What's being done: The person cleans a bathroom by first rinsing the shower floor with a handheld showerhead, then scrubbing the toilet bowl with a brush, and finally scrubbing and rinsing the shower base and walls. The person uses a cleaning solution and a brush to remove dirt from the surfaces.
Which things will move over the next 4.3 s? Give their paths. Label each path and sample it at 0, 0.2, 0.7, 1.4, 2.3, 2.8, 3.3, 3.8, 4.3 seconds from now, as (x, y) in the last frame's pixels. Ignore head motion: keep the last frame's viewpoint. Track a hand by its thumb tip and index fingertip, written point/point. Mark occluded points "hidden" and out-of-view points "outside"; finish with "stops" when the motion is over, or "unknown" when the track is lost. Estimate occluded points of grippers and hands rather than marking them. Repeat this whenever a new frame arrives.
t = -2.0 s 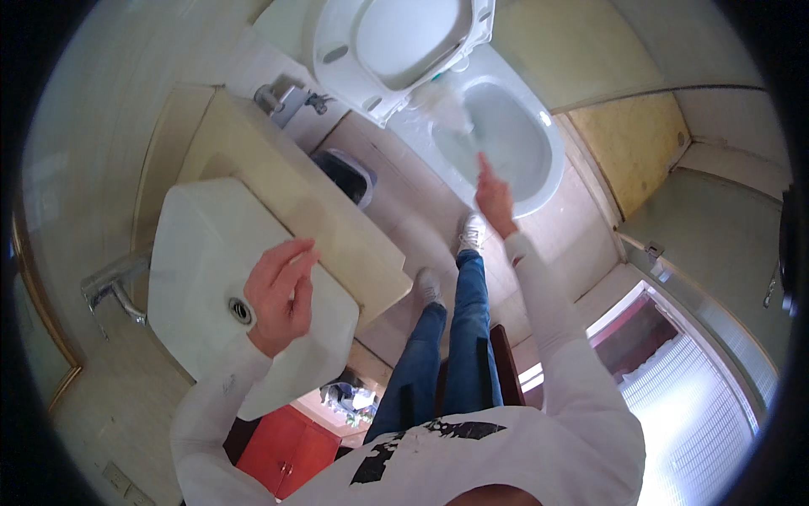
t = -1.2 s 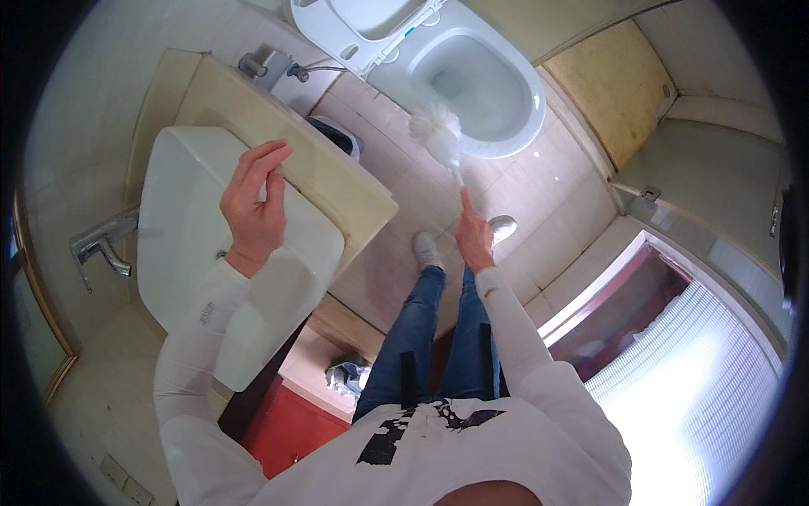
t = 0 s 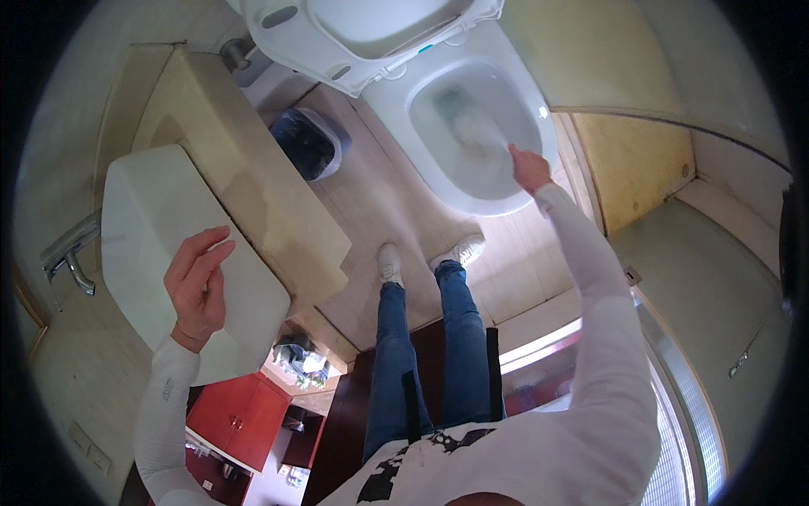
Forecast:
white toilet brush: (485, 137) (461, 120) (509, 60) (458, 200) (580, 149) (660, 233) (688, 233) (712, 198) (746, 172)
glass shower door with metal handle: (708, 304) (708, 304) (708, 304) (708, 304) (708, 304) (708, 304) (708, 304) (694, 355) (692, 355)
left hand: (213, 264)/(228, 244) (212, 266)/(226, 247) (216, 254)/(228, 236) (212, 235)/(222, 220) (194, 218)/(202, 205) (298, 229)/(287, 204) (691, 192)/(691, 181) (774, 303)/(774, 297) (772, 296)/(775, 283)
right hand: (515, 161)/(512, 152) (468, 148)/(469, 136) (508, 130)/(516, 102) (472, 272)/(475, 242) (571, 208)/(580, 184) (645, 256)/(648, 249) (679, 240)/(676, 242) (702, 209)/(700, 211) (744, 167)/(739, 174)

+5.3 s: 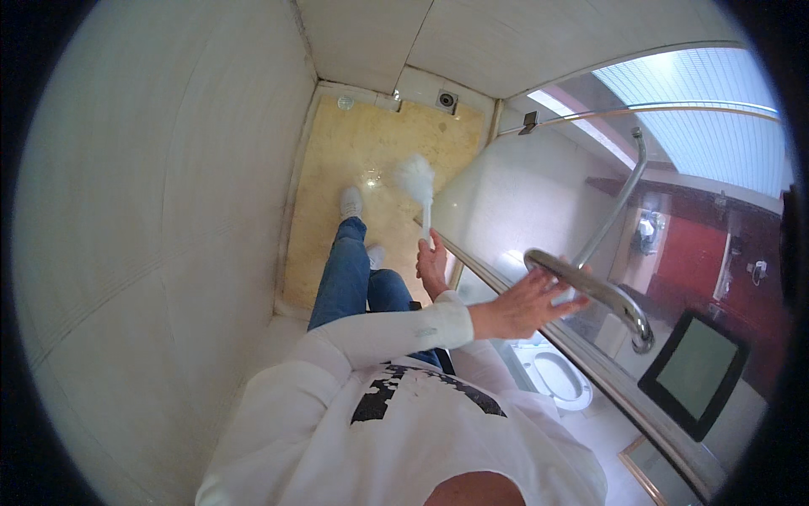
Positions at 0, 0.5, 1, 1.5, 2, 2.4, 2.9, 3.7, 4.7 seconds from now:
white toilet brush: (423, 197) (453, 177) (446, 154) (463, 142) (463, 148) (478, 141) (481, 128) (490, 140) (470, 106)
glass shower door with metal handle: (607, 221) (584, 215) (504, 136) stops
left hand: (546, 312)/(589, 297) (473, 259)/(484, 252) (408, 174)/(407, 169) (429, 157)/(427, 148) (429, 143)/(427, 133) (443, 129)/(443, 117) (453, 120)/(461, 109) (446, 125)/(455, 112) (453, 127)/(462, 113)
right hand: (421, 243)/(428, 232) (440, 205)/(441, 208) (439, 173)/(449, 167) (455, 165)/(464, 154) (455, 176)/(464, 162) (467, 173)/(475, 161) (473, 160)/(482, 147) (486, 167)/(493, 152) (484, 131)/(483, 117)

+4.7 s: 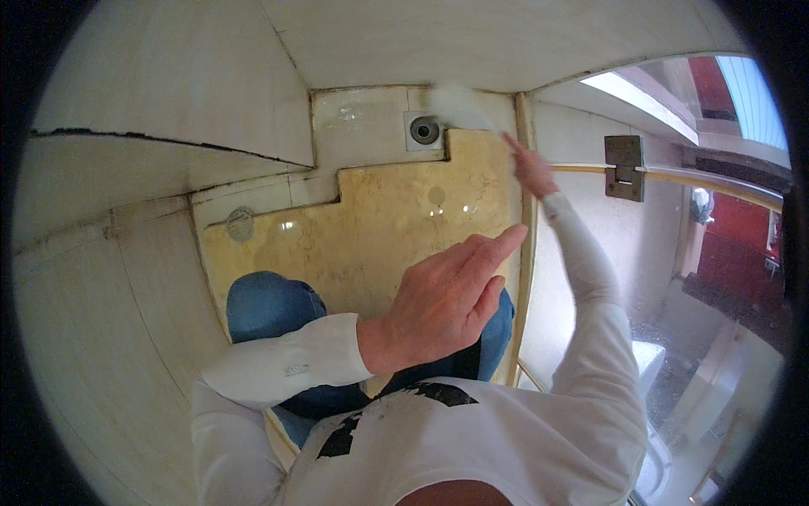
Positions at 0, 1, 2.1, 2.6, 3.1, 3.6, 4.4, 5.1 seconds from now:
white toilet brush: (473, 118) (506, 118) (302, 186) (277, 194) (237, 199) (352, 163) (296, 185) (330, 189)
left hand: (496, 283)/(518, 230) (505, 327)/(534, 275) (476, 425)/(495, 366) (442, 395)/(414, 319) (407, 401)/(372, 328) (444, 366)/(438, 297) (480, 385)/(490, 318) (484, 393)/(508, 330)
right hand: (516, 161)/(504, 133) (510, 158)/(512, 134) (398, 191)/(352, 181) (341, 193)/(307, 182) (300, 195)/(270, 187) (416, 154)/(378, 145) (367, 178)/(328, 169) (413, 166)/(369, 164)

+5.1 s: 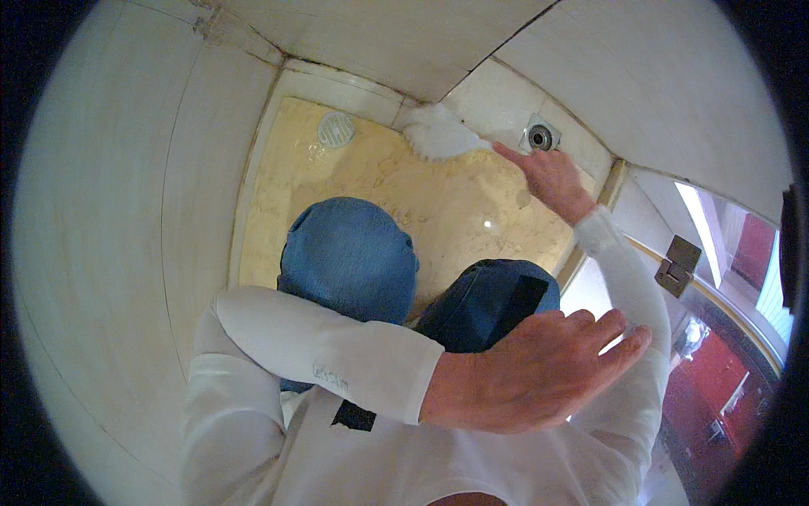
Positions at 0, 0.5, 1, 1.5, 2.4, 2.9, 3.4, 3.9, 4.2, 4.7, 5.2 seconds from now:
white toilet brush: (456, 139) (507, 133) (559, 151) (490, 124) (611, 186) (556, 167) (496, 133) (578, 247) (493, 375) (596, 205) (490, 362)
left hand: (588, 380)/(644, 329) (579, 369)/(631, 323) (566, 390)/(622, 344) (575, 373)/(624, 328) (559, 390)/(617, 346) (558, 385)/(615, 342) (562, 362)/(612, 316) (552, 305)/(587, 267) (555, 273)/(582, 237) (544, 258)/(572, 222) (530, 251)/(554, 226)
right hand: (539, 166)/(507, 140) (556, 183)/(547, 157) (605, 204)/(599, 177) (534, 179)/(520, 145) (609, 228)/(616, 205) (572, 224)/(572, 194) (541, 198)/(530, 163) (557, 325)/(576, 304) (474, 415)/(492, 400) (563, 254)/(584, 237) (456, 393)/(476, 384)

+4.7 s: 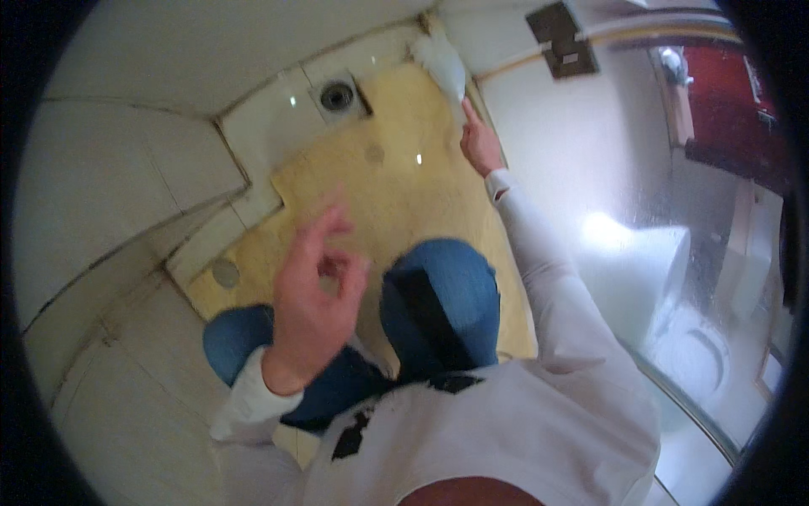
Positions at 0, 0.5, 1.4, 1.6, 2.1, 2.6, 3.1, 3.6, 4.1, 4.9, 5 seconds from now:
white toilet brush: (449, 75) (520, 273) (538, 377) (532, 341) (513, 391) (447, 426) (510, 403) (465, 421) (556, 390) (539, 367) (545, 379)
left hand: (357, 264)/(343, 207) (360, 254)/(356, 210) (437, 308)/(451, 263) (497, 339)/(517, 294) (501, 310)/(529, 277) (494, 302)/(516, 269) (492, 302)/(517, 272) (497, 313)/(523, 285) (500, 314)/(523, 283) (507, 316)/(531, 285) (507, 328)/(532, 298)
right hand: (472, 143)/(471, 111) (518, 323)/(527, 302) (525, 382)/(525, 377) (505, 347)/(515, 342) (478, 411)/(486, 406) (442, 420)/(439, 423) (488, 408)/(493, 405) (456, 408)/(453, 411) (539, 394)/(541, 393) (523, 386)/(527, 378) (527, 395)/(534, 389)

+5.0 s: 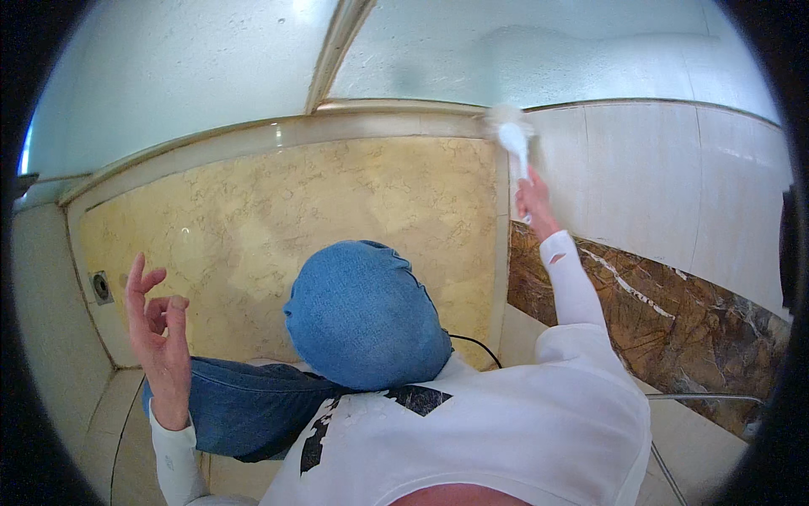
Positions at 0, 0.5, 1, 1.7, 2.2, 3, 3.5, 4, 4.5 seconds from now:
white toilet brush: (517, 144) (401, 144) (164, 162) (185, 151) (75, 212) (90, 287) (164, 427) (145, 369) (60, 294)
left hand: (174, 298)/(140, 255) (172, 343)/(124, 293) (198, 362)/(150, 316) (163, 420)/(118, 401) (125, 441)/(92, 434) (123, 455)/(87, 444) unknown
right hand: (521, 182)/(524, 166) (415, 190)/(413, 161) (213, 179)/(197, 156) (233, 149)/(207, 138) (89, 208)/(92, 203) (110, 261)/(94, 270) (160, 386)/(156, 404) (128, 322)/(130, 346) (76, 266)/(63, 276)

